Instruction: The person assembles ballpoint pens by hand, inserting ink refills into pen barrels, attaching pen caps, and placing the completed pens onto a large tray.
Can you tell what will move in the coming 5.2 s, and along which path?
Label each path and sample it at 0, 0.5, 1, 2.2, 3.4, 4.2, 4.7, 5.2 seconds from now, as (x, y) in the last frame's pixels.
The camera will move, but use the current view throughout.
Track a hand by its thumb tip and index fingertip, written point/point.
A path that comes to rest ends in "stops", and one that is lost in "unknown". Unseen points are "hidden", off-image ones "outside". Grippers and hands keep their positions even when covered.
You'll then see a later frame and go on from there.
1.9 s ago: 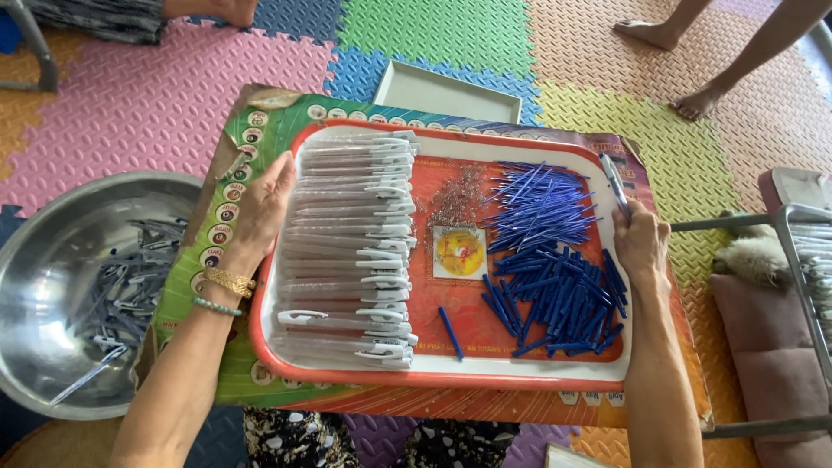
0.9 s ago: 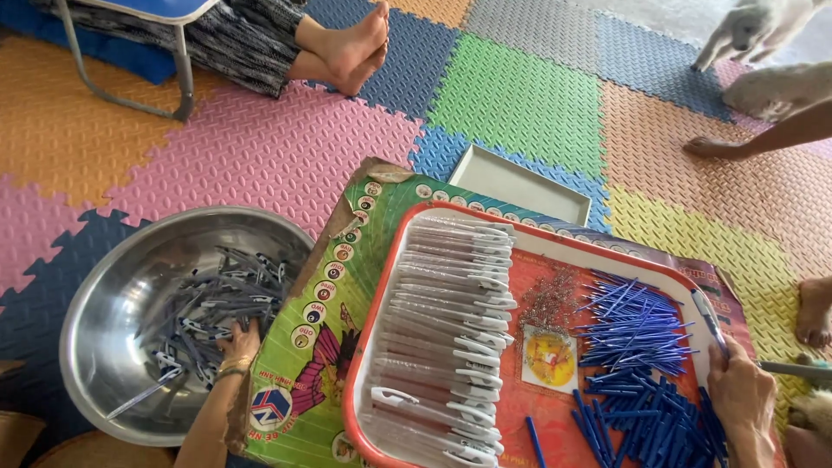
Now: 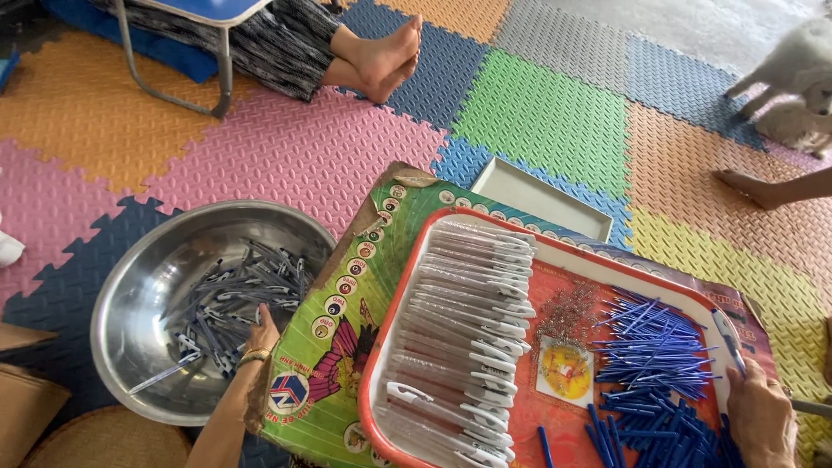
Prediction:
white and blue ballpoint pen: (732, 347) (722, 316) (695, 304) (693, 302) (606, 268) (605, 290) (594, 301) (633, 292)
white and clear ballpoint pen: hidden hidden (230, 187) (368, 240) (504, 266) (504, 290) stops
white and clear ballpoint pen: hidden hidden (225, 210) (350, 271) (365, 255) stops
white and clear ballpoint pen: hidden hidden hidden (357, 276) (372, 266) stops
dark blue pen plunger: hidden hidden hidden hidden (514, 210) (525, 240) stops
left hand: (260, 296)/(267, 332) (259, 298)/(242, 269) (229, 212)/(233, 182) (392, 218)/(391, 199) (511, 268)/(521, 245) (510, 294)/(519, 266) (510, 295)/(514, 271) (512, 293)/(519, 273)
right hand: (730, 367)/(746, 356) (723, 338)/(734, 328) (700, 329)/(709, 326) (695, 321)/(710, 310) (553, 263)/(555, 257) (535, 276)/(546, 277) (523, 278)/(538, 280) (561, 263)/(554, 272)

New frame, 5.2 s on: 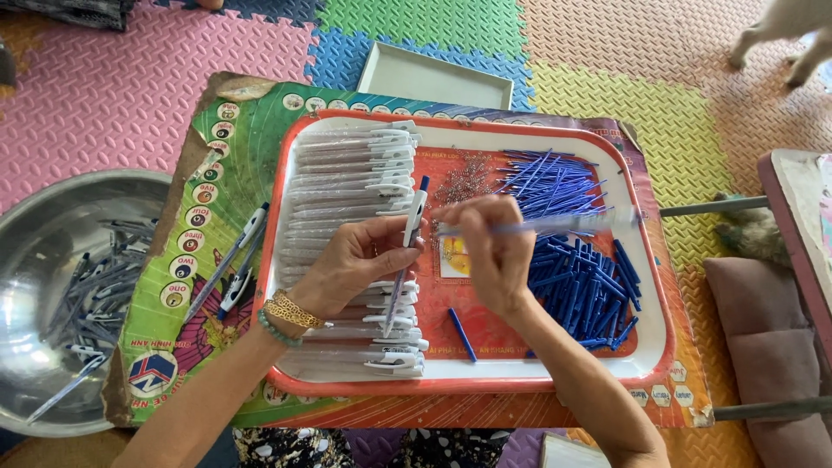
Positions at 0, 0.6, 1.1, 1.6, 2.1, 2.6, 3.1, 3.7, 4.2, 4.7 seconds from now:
white and blue ballpoint pen: (546, 225) (482, 162) (443, 167) (449, 163) (523, 114) (612, 193) (505, 186) (575, 153) (579, 149) (629, 151)
white and clear ballpoint pen: (406, 256) (410, 279) (387, 285) (374, 253) (384, 261) (382, 273) (398, 265) (386, 208) (426, 202) (399, 183)
dark blue pen plunger: (424, 183) hidden hidden hidden (464, 182) hidden hidden hidden hidden hidden
thin blue ink refill: hidden hidden hidden hidden hidden (445, 216) (462, 222) (508, 198) (518, 188) hidden
left hand: (419, 254)/(425, 223) (427, 270)/(440, 228) (418, 253)/(436, 218) (411, 227)/(425, 207) (420, 230)/(438, 201) (414, 251)/(434, 220) (438, 250)/(455, 216) (409, 200)/(400, 217) (478, 222)/(462, 213) (448, 207)/(448, 172)
right hand: (459, 212)/(455, 223) (444, 198)/(431, 191) (421, 201)/(421, 215) (427, 191)/(428, 204) (496, 143)/(486, 163) (585, 205)/(586, 221) (476, 215)/(471, 227) (551, 172)/(546, 180) (548, 169)/(540, 182) (608, 167)/(592, 175)

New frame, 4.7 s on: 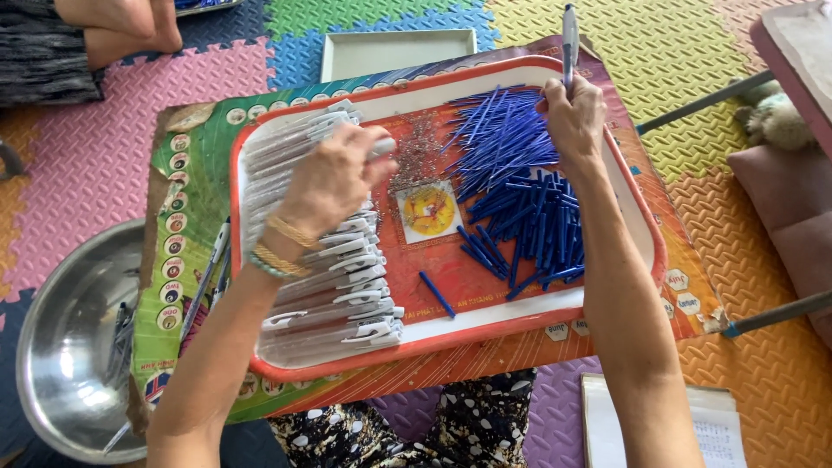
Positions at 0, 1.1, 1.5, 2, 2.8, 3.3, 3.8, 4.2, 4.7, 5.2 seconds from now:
white and blue ballpoint pen: (569, 58) (473, 98) (467, 104) (499, 98) (410, 190) (409, 195) (412, 198) (415, 193) (414, 198) (411, 200)
white and clear ballpoint pen: (204, 276) (179, 283) (170, 286) (84, 257) (270, 254) (280, 246) stops
dark blue pen plunger: hidden hidden (220, 224) (136, 170) (314, 175) stops
left hand: (393, 168)/(386, 135) (278, 131)/(275, 99) (207, 245)/(207, 217) (159, 218)/(159, 182) (332, 251)/(326, 190) (339, 248)/(335, 202) (340, 243)/(337, 205) stops
right hand: (553, 82)/(540, 96) (472, 109)/(488, 89) (465, 110)/(470, 94) (461, 97)/(449, 135) (337, 212)/(345, 201) stops

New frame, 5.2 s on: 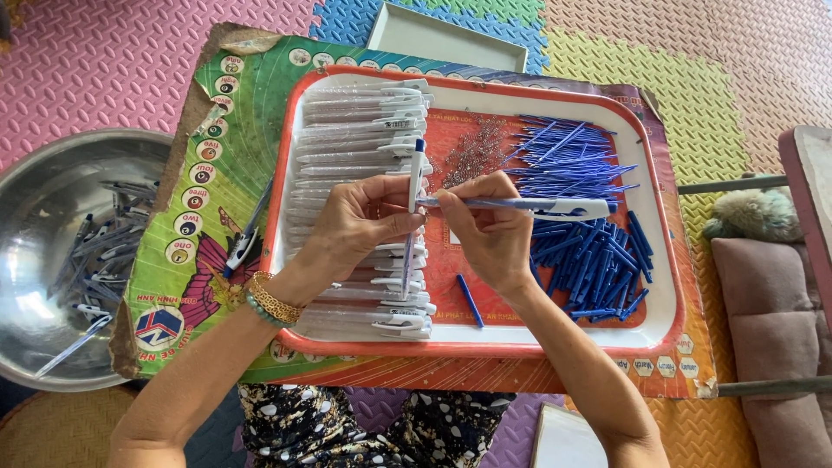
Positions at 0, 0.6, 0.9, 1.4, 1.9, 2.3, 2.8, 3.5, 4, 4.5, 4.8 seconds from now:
white and blue ballpoint pen: (520, 204) (586, 192) (512, 133) (582, 103) (594, 94) (629, 135) (538, 155) (541, 164) (542, 162) (619, 130) (640, 109)
white and clear ballpoint pen: (412, 217) (413, 228) (417, 250) (413, 282) (407, 287) (394, 283) (403, 281) (394, 202) (347, 177) hidden hidden
dark blue pen plunger: (420, 146) (439, 155) (464, 161) (506, 172) (520, 160) hidden hidden hidden hidden hidden hidden
thin blue ink refill: hidden hidden hidden (473, 206) (477, 205) (478, 191) (495, 187) (501, 179) (502, 177) hidden hidden
left hand: (425, 221)/(424, 183) (431, 237)/(436, 193) (432, 254)/(447, 210) (430, 285)/(459, 210) (418, 282)/(453, 216) (412, 275)/(448, 210) (429, 270)/(462, 214) (402, 207)/(424, 189) (364, 190)/(383, 181) (487, 201)/(483, 199) (460, 181)/(458, 193)
right hand: (440, 196)/(451, 190) (508, 171)/(479, 175) (464, 176)/(442, 175) (550, 128)/(530, 144) (558, 124)/(541, 130) (601, 160)/(583, 179) (507, 174)/(486, 185) (532, 160)/(528, 174) (529, 162)/(520, 172) (574, 142)/(548, 159) (608, 122)/(603, 123)

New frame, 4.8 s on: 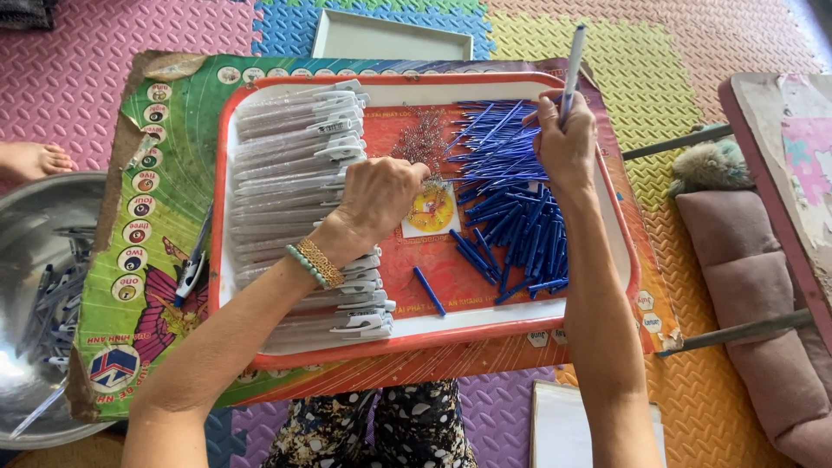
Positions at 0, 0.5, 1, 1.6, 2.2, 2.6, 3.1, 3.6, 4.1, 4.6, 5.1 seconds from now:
white and blue ballpoint pen: (571, 81) (528, 102) (504, 110) (481, 125) (500, 145) (471, 146) (513, 179) (511, 185) (503, 190) (435, 287) (491, 136)
white and clear ballpoint pen: (194, 260) (184, 267) (176, 273) (97, 144) (468, 251) (441, 255) (423, 215) (393, 215) (394, 217) (386, 214) (397, 247)
dark blue pen plunger: (177, 302) (167, 306) (160, 309) (252, 191) (334, 168) (380, 155) (431, 141) (391, 143) (391, 144) (387, 138) (418, 154)
left hand: (413, 177)/(412, 188) (270, 145)/(275, 127) (199, 238)/(199, 196) (165, 160)/(136, 142) (385, 225)/(407, 213) (401, 248)/(417, 233) (413, 221)/(421, 191) (410, 225)/(413, 186) (415, 226)/(414, 192) (414, 217)/(412, 190) (417, 251)/(433, 219)
right hand: (543, 98)/(538, 99) (543, 127)/(545, 126) (517, 132)/(517, 123) (462, 149)/(452, 159) (466, 172)/(460, 178) (453, 173)/(438, 174) (518, 157)/(459, 178) (434, 193)/(451, 189) (423, 196)/(440, 194) (400, 235)/(402, 242) (447, 180)/(427, 170)

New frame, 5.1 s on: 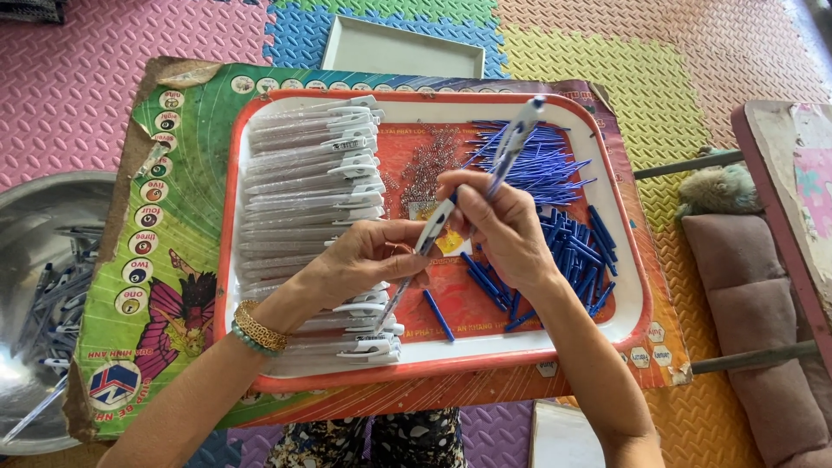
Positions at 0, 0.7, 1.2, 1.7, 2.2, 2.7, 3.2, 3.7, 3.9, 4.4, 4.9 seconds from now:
white and blue ballpoint pen: (508, 153) (542, 125) (520, 200) (502, 196) (502, 186) (541, 150) (534, 157) (559, 146) (553, 147) (565, 144) (555, 144)
white and clear ballpoint pen: (416, 263) (412, 281) (405, 277) (400, 236) (378, 194) (305, 162) (309, 166) hidden hidden hidden hidden
dark blue pen plunger: (440, 173) (483, 198) hidden hidden hidden hidden hidden hidden hidden hidden hidden
thin blue ink refill: hidden hidden hidden hidden (458, 213) (459, 175) (463, 181) hidden hidden hidden hidden
left hand: (429, 264)/(446, 231) (428, 289)/(445, 239) (425, 276)/(438, 230) (423, 236)/(439, 236) (403, 206)/(409, 216) (353, 177)/(329, 175) (330, 183)/(336, 166) (430, 196)/(431, 192) (426, 201)/(431, 194) (173, 117)/(169, 104) (204, 146)/(216, 146)
right hand: (463, 194)/(443, 184) (515, 156)/(506, 179) (517, 219)/(535, 224) (480, 199)/(446, 215) (472, 210)/(460, 215) (510, 176)/(508, 188) (519, 175)/(511, 187) (540, 165)/(539, 176) (552, 166)/(553, 164) (562, 153)/(565, 154) (553, 152)/(554, 149)

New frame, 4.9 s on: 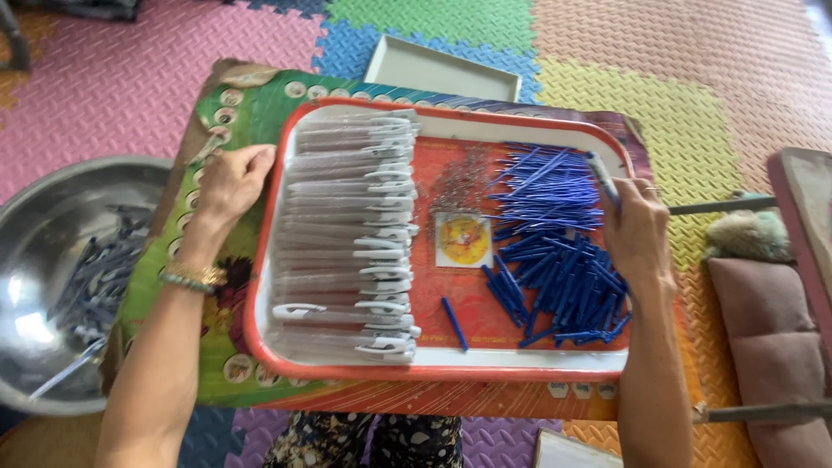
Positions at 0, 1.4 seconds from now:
left hand: (271, 150)/(278, 151) (305, 148)/(278, 123)
right hand: (602, 190)/(603, 186) (607, 208)/(601, 194)

